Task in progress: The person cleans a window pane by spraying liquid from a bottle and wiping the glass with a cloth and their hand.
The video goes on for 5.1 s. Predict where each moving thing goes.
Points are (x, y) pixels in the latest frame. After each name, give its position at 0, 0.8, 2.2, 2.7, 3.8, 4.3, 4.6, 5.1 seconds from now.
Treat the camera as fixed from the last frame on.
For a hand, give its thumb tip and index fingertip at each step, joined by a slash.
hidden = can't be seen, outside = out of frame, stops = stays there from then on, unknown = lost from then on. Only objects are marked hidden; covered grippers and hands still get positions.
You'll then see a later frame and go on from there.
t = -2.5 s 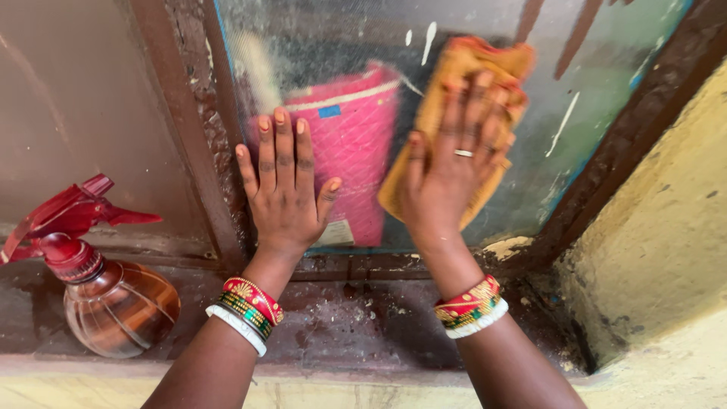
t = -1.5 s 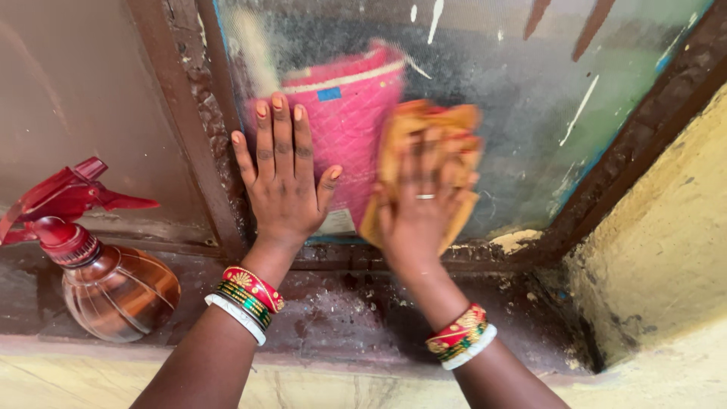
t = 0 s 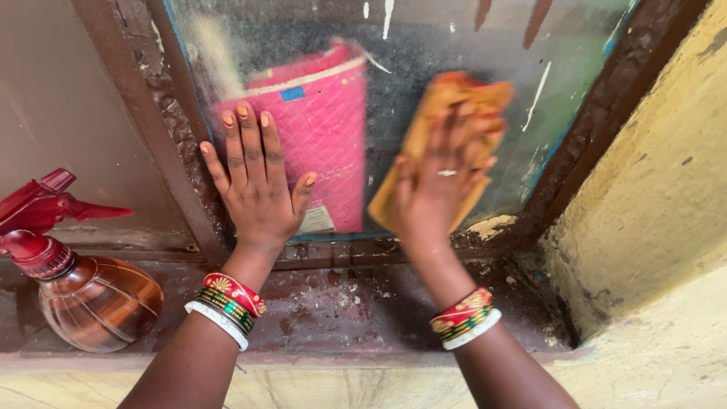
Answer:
orange cloth with red trim: (443, 153) (430, 131) (485, 136) (450, 157) (429, 146) (475, 144) (471, 54) (515, 19)
left hand: (313, 169)/(262, 114) (314, 169)/(265, 115) (316, 154)/(264, 96) (316, 154)/(263, 96) (308, 158)/(262, 97) (307, 152)/(263, 94) (330, 79)/outside (321, 44)/outside
right hand: (401, 154)/(442, 110) (384, 139)/(420, 88) (446, 129)/(492, 92) (414, 163)/(441, 118) (396, 139)/(439, 100) (452, 132)/(498, 100) (441, 23)/outside outside

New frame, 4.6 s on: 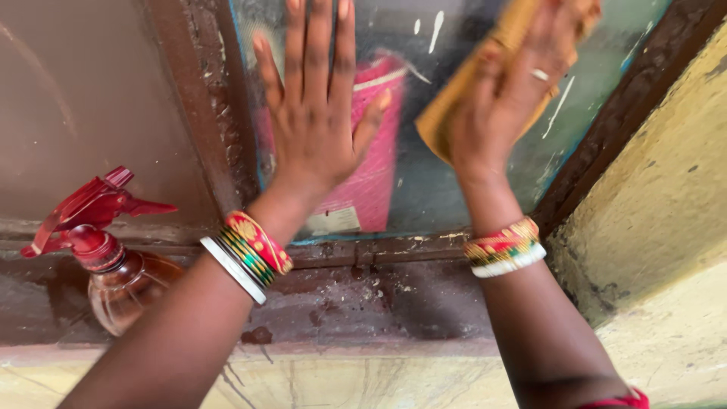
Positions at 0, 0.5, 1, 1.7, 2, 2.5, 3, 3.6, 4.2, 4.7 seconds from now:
orange cloth with red trim: (511, 70) (556, 42) (486, 57) (467, 103) (548, 100) (444, 109) (494, 113) (521, 123) (481, 129) (394, 135)
left hand: (386, 91)/(338, 12) (381, 59)/outside (382, 113)/(341, 34) (374, 139)/(337, 73) (374, 143)/(337, 78) (374, 151)/(334, 81) (374, 147)/(334, 78) (356, 167)/(323, 112) (353, 173)/(322, 113) (353, 178)/(319, 110)
right hand: (486, 42)/(536, 5) (511, 16)/outside (440, 64)/(467, 3) (431, 116)/(447, 61) (511, 94)/(554, 53) (407, 115)/(424, 69) (458, 107)/(497, 68) (490, 112)/(533, 75) (450, 127)/(486, 87) (358, 140)/(368, 95)

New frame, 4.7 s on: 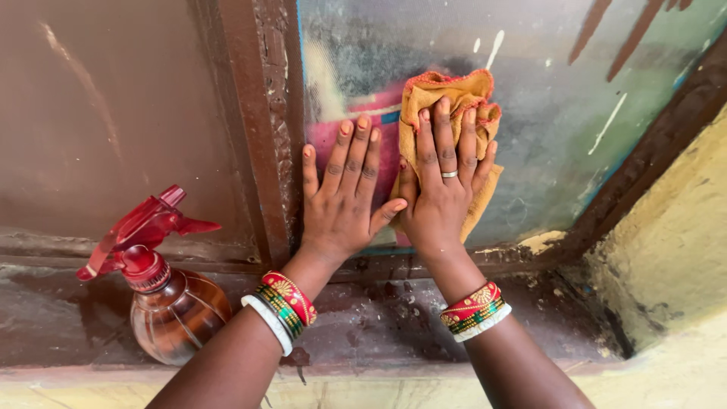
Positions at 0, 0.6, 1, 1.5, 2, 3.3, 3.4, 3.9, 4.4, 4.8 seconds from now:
orange cloth with red trim: (448, 157) (509, 143) (578, 130) (528, 134) (470, 148) (445, 172) (452, 171) (545, 150) (572, 131) (437, 154)
left hand: (406, 199)/(374, 132) (389, 167)/(358, 110) (389, 163)/(358, 109) (390, 166)/(355, 110) (388, 170)/(356, 111) (389, 167)/(360, 109) (391, 166)/(360, 108) (389, 159)/(362, 108) (395, 154)/(373, 101) (410, 173)/(372, 102)
right hand: (408, 161)/(425, 117) (472, 142)/(505, 99) (543, 122)/(589, 82) (483, 142)/(511, 93) (434, 157)/(451, 112) (412, 186)/(427, 142) (420, 185)/(429, 140) (512, 143)/(558, 109) (538, 125)/(589, 84) (416, 171)/(433, 126)

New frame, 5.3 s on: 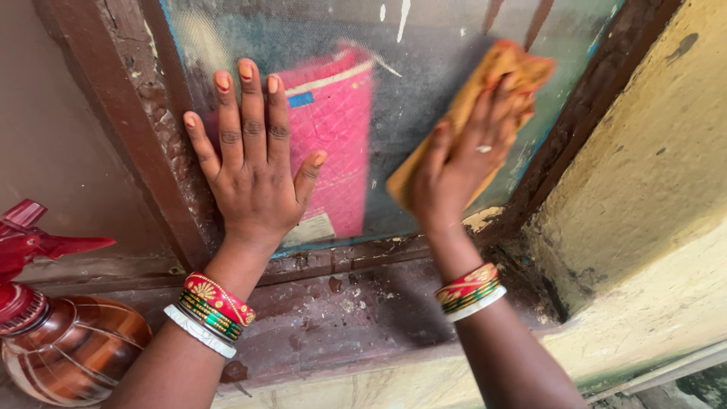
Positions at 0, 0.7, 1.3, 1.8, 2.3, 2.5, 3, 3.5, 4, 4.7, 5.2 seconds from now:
orange cloth with red trim: (474, 127) (475, 117) (485, 105) (449, 102) (488, 78) (427, 99) (441, 114) (459, 120) (443, 133) (432, 145) (379, 168)
right hand: (448, 122)/(491, 84) (443, 113)/(487, 72) (457, 100)/(502, 55) (412, 110)/(431, 59) (448, 78)/(489, 20) (395, 112)/(412, 53) (411, 110)/(435, 55) (430, 119)/(456, 70) (417, 128)/(445, 78) (401, 152)/(414, 105) (359, 185)/(366, 129)

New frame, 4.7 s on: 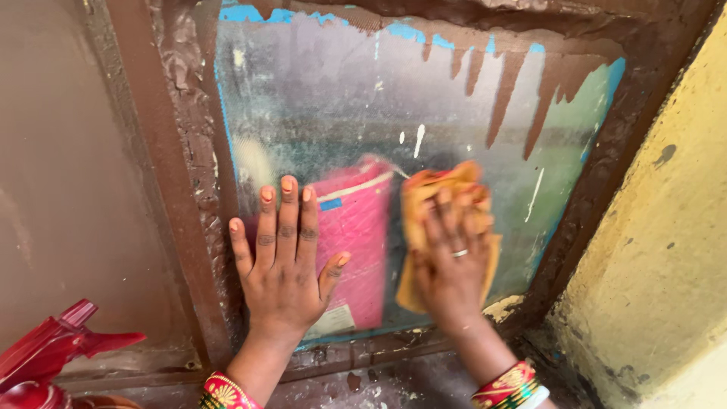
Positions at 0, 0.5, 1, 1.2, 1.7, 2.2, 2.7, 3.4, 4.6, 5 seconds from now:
orange cloth with red trim: (448, 240) (398, 261) (468, 235) (380, 241) (494, 243) (479, 248) (464, 124) outside outside outside
right hand: (419, 245)/(429, 205) (380, 277)/(386, 226) (435, 225)/(471, 187) (350, 259)/(346, 207) (466, 230)/(509, 201) (452, 237)/(494, 203) (422, 124)/(450, 55) outside outside outside

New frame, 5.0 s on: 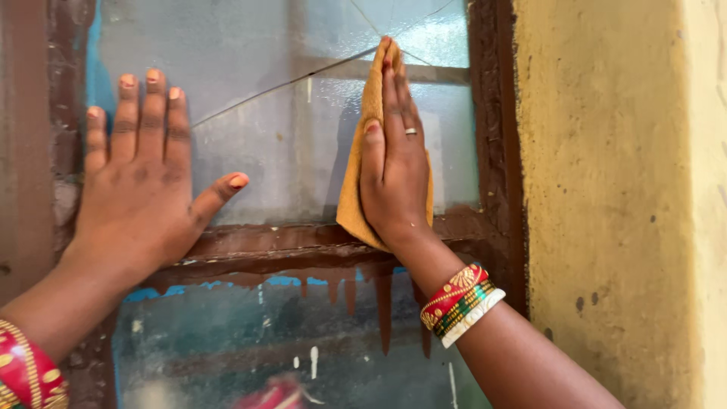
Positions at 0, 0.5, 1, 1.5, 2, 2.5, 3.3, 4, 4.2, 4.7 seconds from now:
orange cloth with red trim: (386, 148) (348, 131) (280, 162) (356, 161) (379, 168) (296, 153) (309, 154) (366, 167) (363, 174) (306, 227)
left hand: (241, 178)/(171, 91) (236, 176)/(167, 87) (230, 180)/(163, 89) (234, 174)/(168, 88) (230, 174)/(182, 99) (236, 178)/(165, 89) (232, 175)/(168, 90) (221, 174)/(190, 114) (199, 178)/(190, 137) (255, 267)/(212, 174)
right hand: (367, 122)/(383, 65) (311, 116)/(321, 57) (229, 153)/(240, 88) (321, 142)/(348, 86) (345, 156)/(358, 96) (255, 152)/(239, 91) (267, 147)/(262, 90) (326, 158)/(333, 103) (321, 170)/(325, 115) (262, 239)/(250, 182)

